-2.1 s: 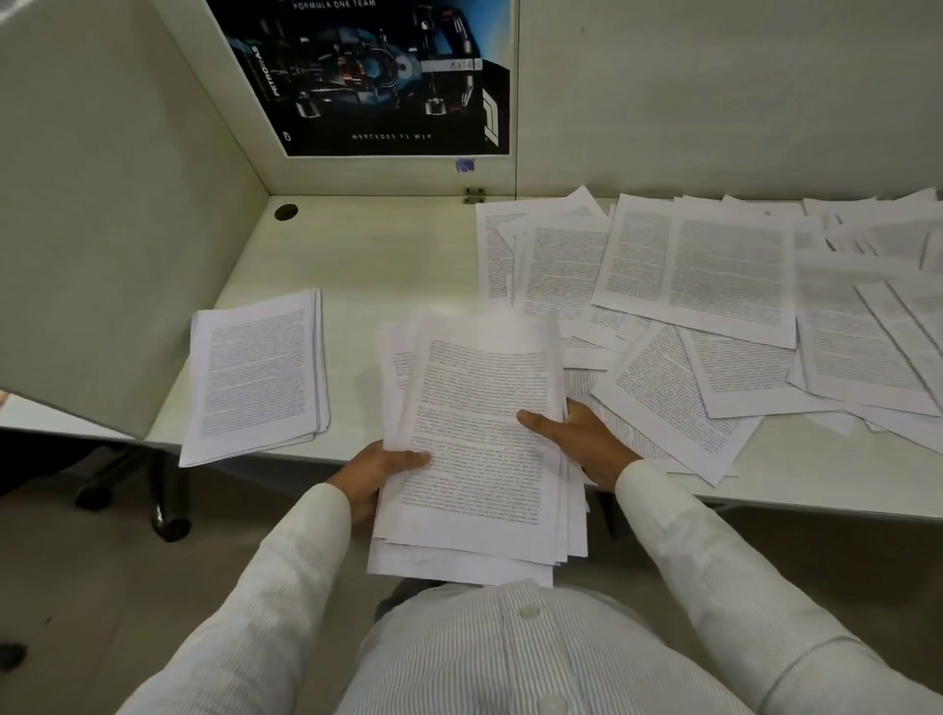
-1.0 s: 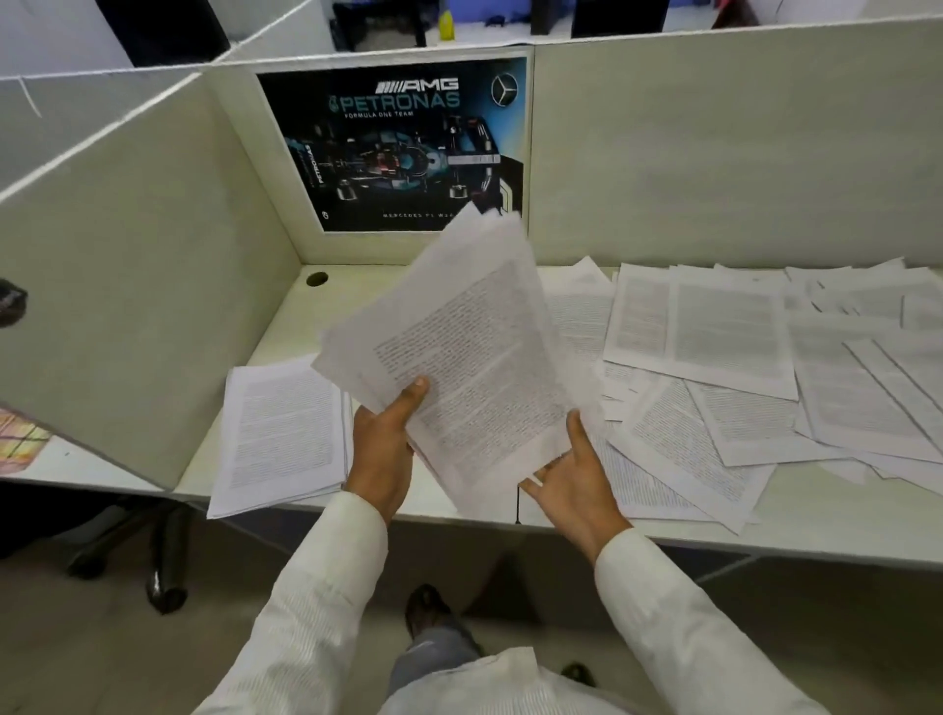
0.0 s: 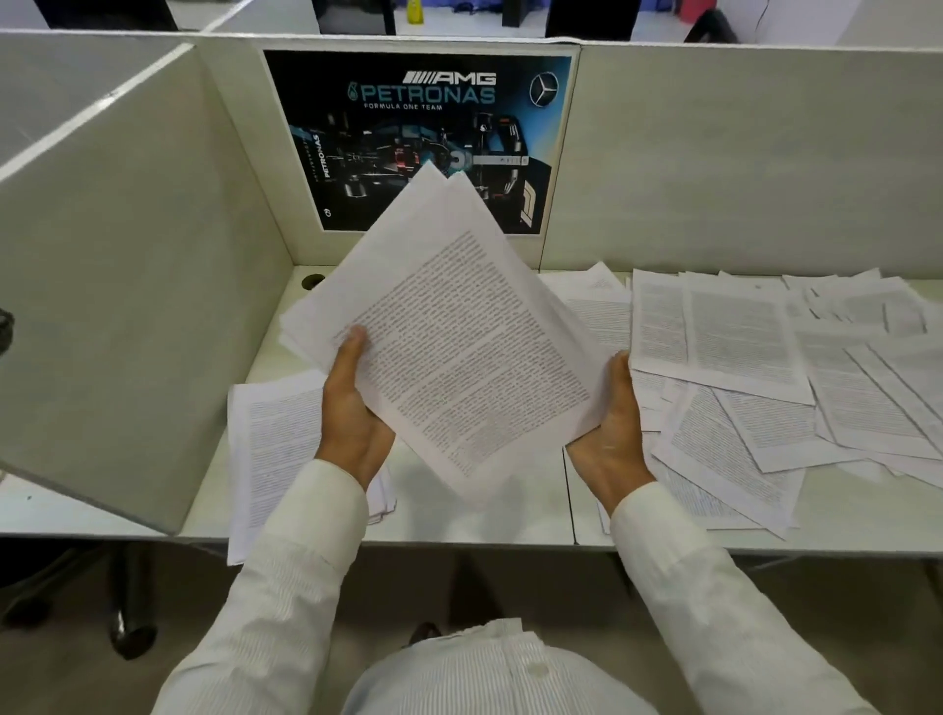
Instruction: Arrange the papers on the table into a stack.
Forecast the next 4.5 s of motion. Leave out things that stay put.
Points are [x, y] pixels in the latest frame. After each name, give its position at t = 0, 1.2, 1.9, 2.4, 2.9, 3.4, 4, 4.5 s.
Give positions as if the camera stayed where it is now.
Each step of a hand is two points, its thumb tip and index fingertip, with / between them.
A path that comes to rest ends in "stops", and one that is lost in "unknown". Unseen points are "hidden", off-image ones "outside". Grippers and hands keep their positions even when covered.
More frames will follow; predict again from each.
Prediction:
bundle of printed papers: [454, 336] [400, 484] [310, 469] [295, 448] stops
bundle of printed papers: [598, 317] [598, 317] [598, 317] [598, 317] [598, 317] [596, 341] stops
left hand: [373, 331]/[388, 318] [301, 468]/[322, 457] [221, 474]/[206, 463] [351, 435]/[353, 425] [494, 405]/[493, 400] [572, 369]/[570, 375] [596, 376]/[590, 380] [589, 374]/[585, 373]
right hand: [611, 354]/[577, 346] [455, 437]/[435, 451] [364, 469]/[365, 452] [491, 461]/[493, 452] [617, 397]/[618, 393] [656, 389]/[652, 393] [625, 355]/[659, 346] [654, 348]/[656, 353]

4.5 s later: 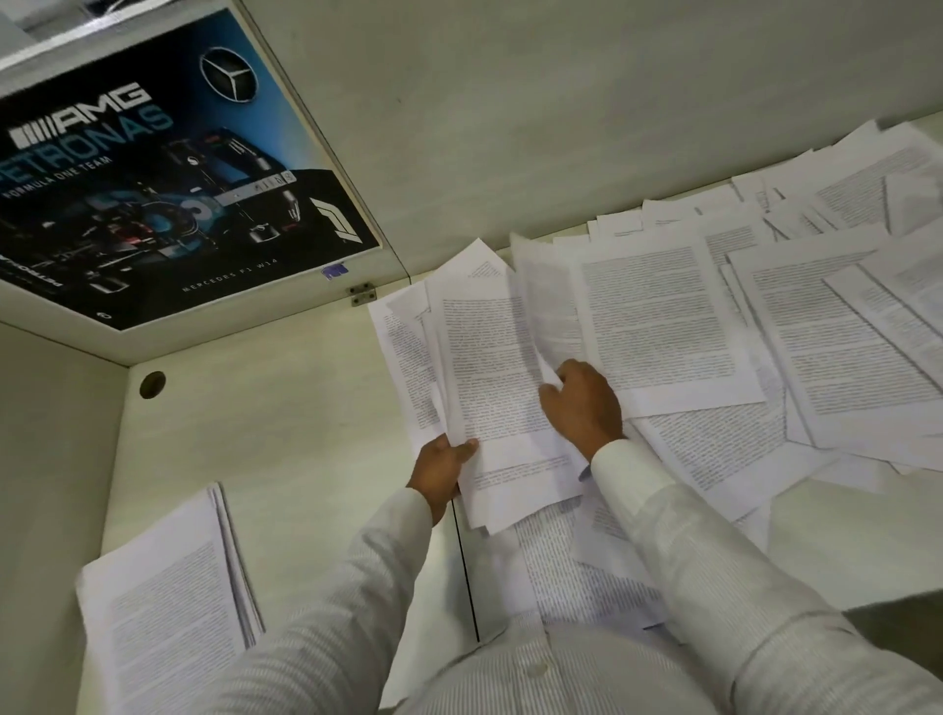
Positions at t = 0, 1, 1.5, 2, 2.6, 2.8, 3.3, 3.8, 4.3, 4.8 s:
bundle of printed papers: [494, 369] [506, 380] [488, 367] [360, 389] [338, 480] [333, 479] [279, 480] [396, 529] [419, 490] [460, 481]
left hand: [475, 442]/[476, 433] [493, 435]/[485, 428] [455, 424]/[448, 415] [319, 458]/[318, 449] [265, 549]/[278, 534] [260, 556]/[279, 536] [267, 548]/[267, 531] [349, 595]/[356, 585] [314, 566]/[332, 574] [346, 587]/[363, 577]
right hand: [550, 383]/[559, 382] [569, 415]/[586, 390] [597, 402]/[604, 388] [531, 395]/[547, 377] [410, 398]/[416, 398] [419, 424]/[421, 420] [535, 369]/[536, 359] [451, 498]/[453, 503] [451, 494]/[444, 478] [485, 512]/[486, 494]

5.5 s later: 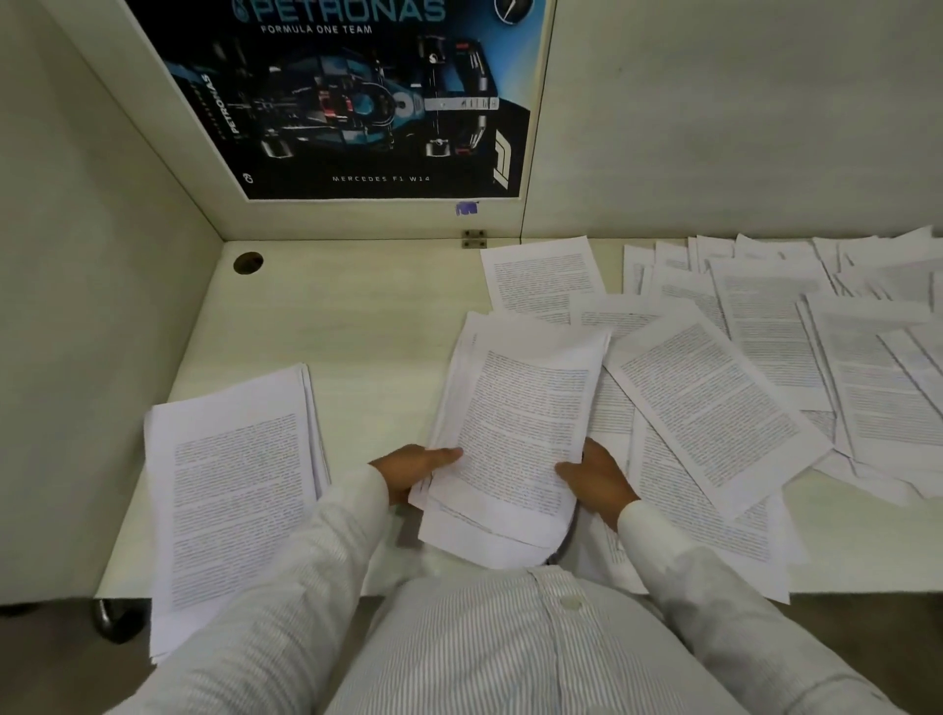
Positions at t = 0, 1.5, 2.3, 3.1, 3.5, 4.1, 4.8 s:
bundle of printed papers: [516, 435] [405, 255] [393, 329] [430, 427] [424, 369] [383, 260] [376, 459]
left hand: [464, 448]/[456, 467] [354, 266]/[352, 246] [339, 356]/[327, 337] [353, 394]/[373, 384] [352, 344]/[352, 330] [330, 308]/[324, 289] [274, 464]/[297, 444]
right hand: [559, 463]/[550, 444] [541, 291]/[500, 303] [478, 350]/[482, 340] [463, 337]/[448, 325] [463, 324]/[461, 318] [489, 320]/[464, 326] [413, 430]/[413, 409]

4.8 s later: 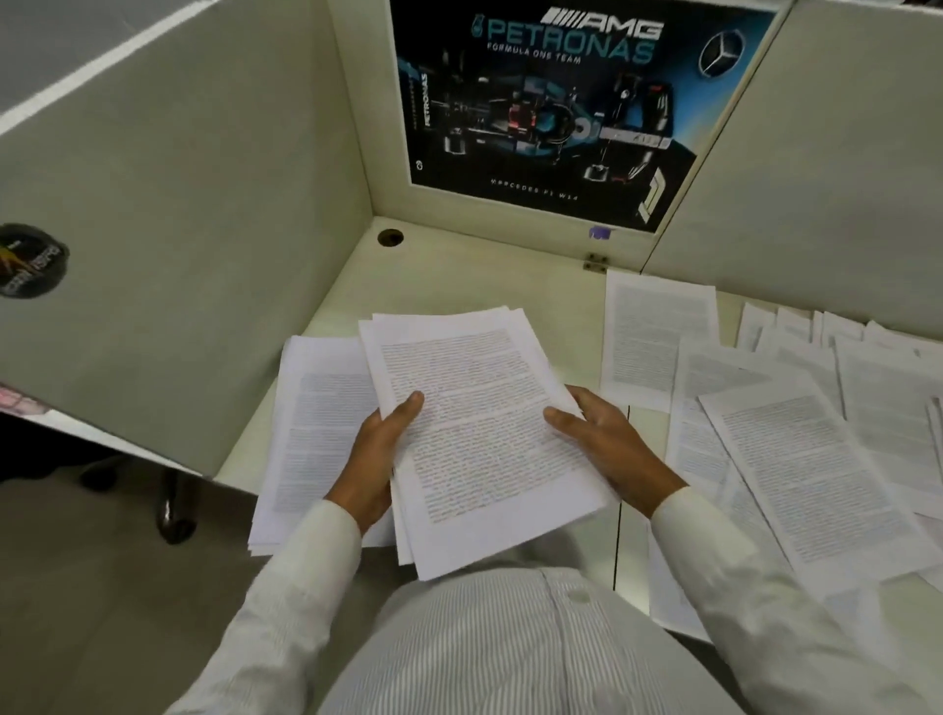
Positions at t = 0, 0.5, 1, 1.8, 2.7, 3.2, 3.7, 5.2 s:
bundle of printed papers: [479, 431] [414, 448] [348, 441] [341, 414] stops
bundle of printed papers: [813, 479] [813, 479] [813, 479] [813, 479] [789, 474] [765, 477] [766, 509] [611, 438]
single printed sheet: hidden [677, 528] [677, 528] [677, 528] [677, 528] [677, 528] [677, 528] [736, 587]
left hand: [423, 399]/[433, 391] [351, 468]/[358, 446] [267, 440]/[253, 422] [496, 413]/[497, 399] [652, 367]/[603, 356] [656, 368]/[634, 368] [682, 411]/[666, 408] [569, 445]/[549, 432]
right hand: [545, 405]/[544, 388] [475, 453]/[471, 440] [400, 459]/[404, 438] [636, 466]/[639, 459] [757, 499]/[773, 495] [755, 479]/[758, 475] [707, 501]/[773, 492] [795, 583]/[871, 617]

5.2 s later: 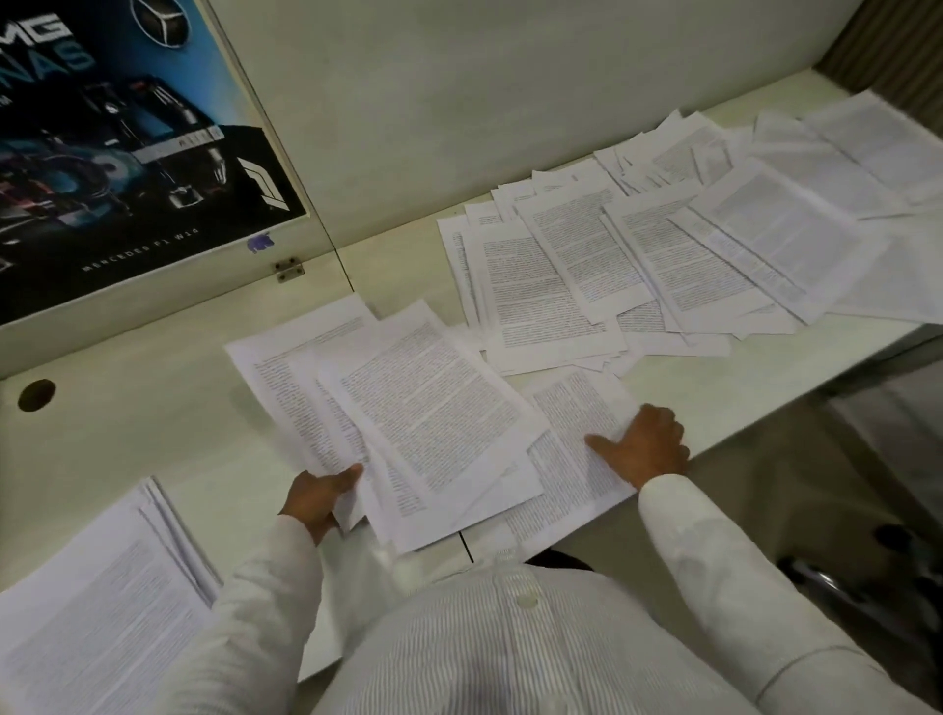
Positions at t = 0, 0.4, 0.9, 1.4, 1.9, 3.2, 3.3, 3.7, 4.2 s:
bundle of printed papers: [413, 416] [384, 427] [390, 463] [373, 484] [384, 480] [384, 447] [376, 431] [258, 270] [362, 260]
single printed sheet: [567, 457] [563, 437] [564, 405] [447, 314] [432, 444] hidden hidden hidden hidden
left hand: [363, 467]/[348, 464] [338, 480]/[319, 481] [334, 515]/[324, 504] [322, 539]/[315, 526] [283, 511]/[296, 510] [354, 452]/[348, 441] [334, 436]/[327, 431] [297, 330]/[261, 328] [373, 284]/[335, 272]
right hand: [585, 435]/[642, 413] [606, 471]/[657, 463] [648, 416]/[655, 406] [515, 373]/[526, 378] [452, 524]/[509, 465] [386, 390]/[381, 380] [390, 367]/[388, 365] [439, 318]/[433, 354] [473, 273]/[444, 288]

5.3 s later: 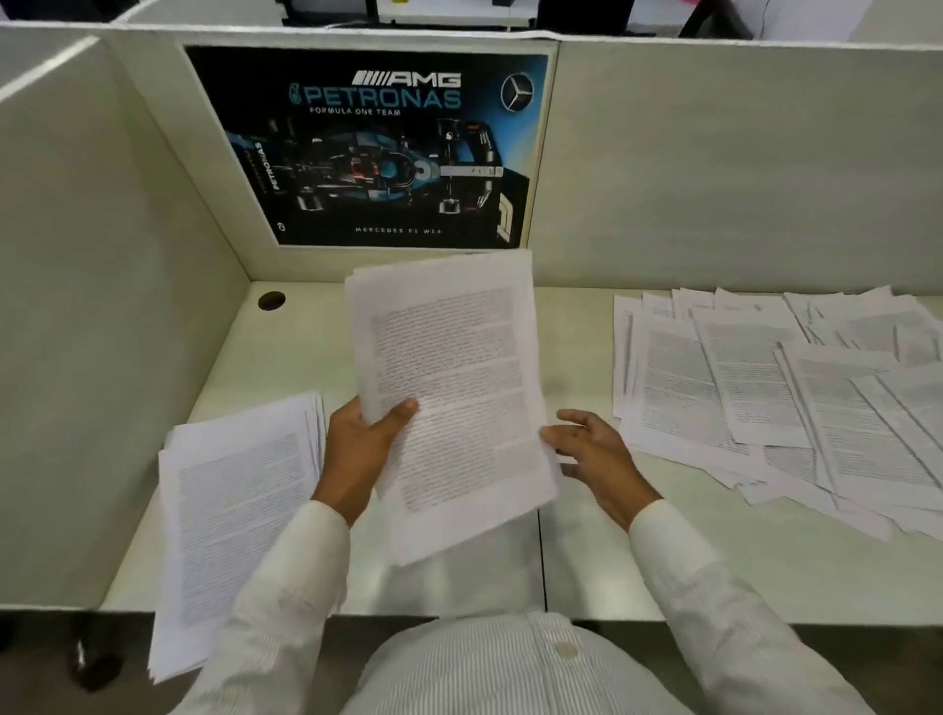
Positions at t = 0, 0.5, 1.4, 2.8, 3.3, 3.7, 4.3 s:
bundle of printed papers: [449, 401] [409, 513] [401, 404] stops
bundle of printed papers: [675, 383] [675, 383] [675, 383] [675, 383] [682, 391] [694, 398] [674, 419]
left hand: [415, 401]/[406, 383] [360, 519]/[368, 502] [171, 523]/[165, 514] [627, 411]/[599, 405] [647, 382]/[639, 389] [662, 408]/[646, 407] [654, 434]/[633, 432]
right hand: [541, 427]/[553, 414] [449, 465]/[442, 466] [342, 521]/[355, 509] [726, 406]/[752, 398] [735, 424]/[746, 413] [759, 415]/[757, 418] [734, 438]/[734, 435]

